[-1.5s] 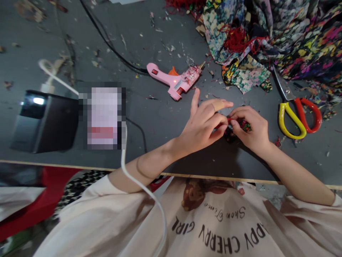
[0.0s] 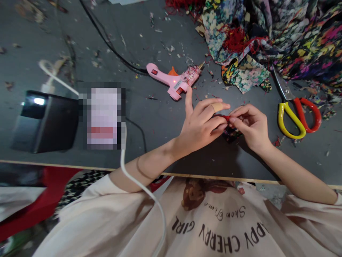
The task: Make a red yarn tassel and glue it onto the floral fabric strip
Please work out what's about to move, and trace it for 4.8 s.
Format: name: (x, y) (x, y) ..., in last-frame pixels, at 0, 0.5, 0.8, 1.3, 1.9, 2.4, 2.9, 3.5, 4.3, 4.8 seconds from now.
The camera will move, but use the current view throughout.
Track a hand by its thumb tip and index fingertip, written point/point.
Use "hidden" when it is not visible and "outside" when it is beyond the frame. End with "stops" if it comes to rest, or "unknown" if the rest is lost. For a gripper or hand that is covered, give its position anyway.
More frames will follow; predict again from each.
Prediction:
left hand: (227, 123)/(224, 125) (228, 121)/(228, 118) (228, 121)/(229, 119) (226, 120)/(225, 122) (226, 120)/(224, 122) (223, 116)/(226, 123) (225, 119)/(222, 128) (222, 119)/(220, 125) (229, 124)/(228, 123) (226, 121)/(224, 124)
right hand: (228, 119)/(233, 119) (229, 122)/(230, 123) (228, 122)/(230, 121) (226, 122)/(230, 121) (229, 120)/(223, 123) (229, 122)/(227, 124) (228, 126)/(225, 129) (227, 126)/(224, 129) (229, 123)/(227, 127) (228, 122)/(223, 123)

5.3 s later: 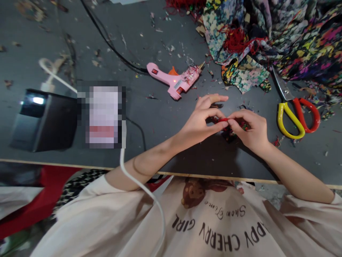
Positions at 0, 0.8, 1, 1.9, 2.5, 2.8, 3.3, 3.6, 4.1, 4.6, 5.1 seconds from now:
left hand: (229, 123)/(223, 125) (223, 119)/(221, 125) (219, 117)/(216, 124) (233, 128)/(224, 129) (231, 130)/(221, 133) (231, 131)/(221, 133) (227, 124)/(225, 127) (229, 125)/(223, 125) (224, 120)/(220, 124) (225, 121)/(219, 125) (220, 123)/(219, 125)
right hand: (230, 119)/(225, 123) (230, 118)/(229, 120) (230, 119)/(229, 121) (230, 121)/(226, 125) (228, 123)/(226, 127) (227, 126)/(226, 130) (230, 119)/(227, 123) (229, 121)/(225, 125) (227, 121)/(222, 124) (227, 121)/(222, 124) (227, 120)/(227, 124)

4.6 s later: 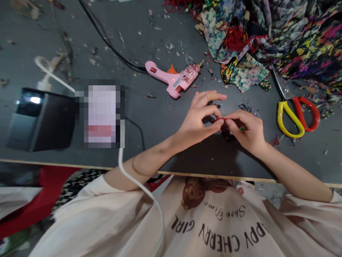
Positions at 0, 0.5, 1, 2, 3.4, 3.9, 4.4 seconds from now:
left hand: (224, 120)/(219, 124) (219, 122)/(218, 124) (225, 122)/(221, 121) (230, 122)/(219, 124) (231, 127)/(219, 131) (231, 127)/(222, 128) (224, 117)/(219, 120)
right hand: (227, 120)/(222, 123) (227, 119)/(227, 123) (228, 119)/(227, 122) (226, 114)/(229, 121) (226, 116)/(225, 122) (227, 116)/(227, 121) (225, 113)/(226, 120)

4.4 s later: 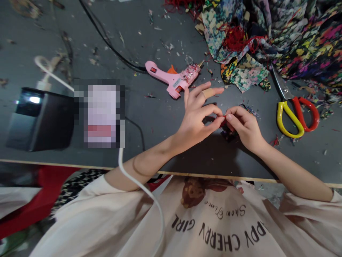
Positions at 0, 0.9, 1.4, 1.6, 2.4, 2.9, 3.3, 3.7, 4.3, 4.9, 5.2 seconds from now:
pink hot glue gun: (174, 80) (174, 80) (174, 80) (175, 81) (196, 109) (196, 112) (197, 111) (196, 110) (195, 114) stops
floral fabric strip with red yarn tassel: (227, 125) (227, 125) (225, 123) (225, 123) (230, 118) (227, 120) stops
left hand: (224, 117)/(219, 120) (222, 117)/(220, 120) (177, 85)/(178, 67) (175, 94)/(178, 78) (197, 114)/(193, 110) (197, 104)/(190, 110) (198, 108)/(192, 111) (197, 103)/(191, 108) (194, 101)/(191, 111) stops
right hand: (225, 113)/(226, 120) (224, 117)/(226, 119) (227, 115)/(230, 116) (227, 115)/(229, 117) (230, 107)/(232, 111) stops

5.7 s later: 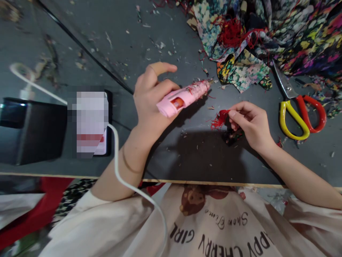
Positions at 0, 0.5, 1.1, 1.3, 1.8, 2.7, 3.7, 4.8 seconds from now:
pink hot glue gun: (184, 97) (176, 87) (171, 86) stops
left hand: (187, 97)/(179, 95) (172, 92)/(164, 65) (227, 114)/(221, 120) (228, 113)/(222, 118) (227, 115)/(226, 120) (227, 111)/(224, 117) (219, 116)/(221, 122) (220, 114)/(220, 117)
right hand: (228, 112)/(229, 115) (229, 110)/(231, 114) (229, 113)/(234, 117) (229, 112)/(233, 117) (230, 112)/(233, 116) (229, 113)/(232, 117) (225, 120)/(227, 123) (223, 124)/(221, 126)

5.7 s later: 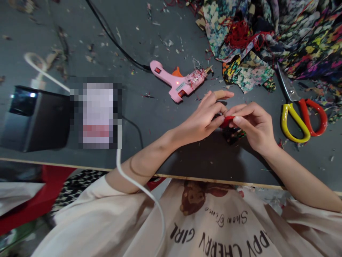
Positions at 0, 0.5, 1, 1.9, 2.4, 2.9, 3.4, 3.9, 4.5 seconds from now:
left hand: (228, 120)/(226, 120) (222, 112)/(225, 111) (233, 118)/(229, 107) (228, 115)/(225, 113) (226, 116)/(223, 116) (237, 125)/(226, 120) (230, 116)/(229, 117) (229, 119)/(231, 123) (230, 121)/(233, 125)
right hand: (233, 119)/(234, 121) (234, 113)/(236, 115) (233, 113)/(233, 115) (230, 113)/(232, 115) (228, 115)/(232, 118) (230, 112)/(233, 115) stops

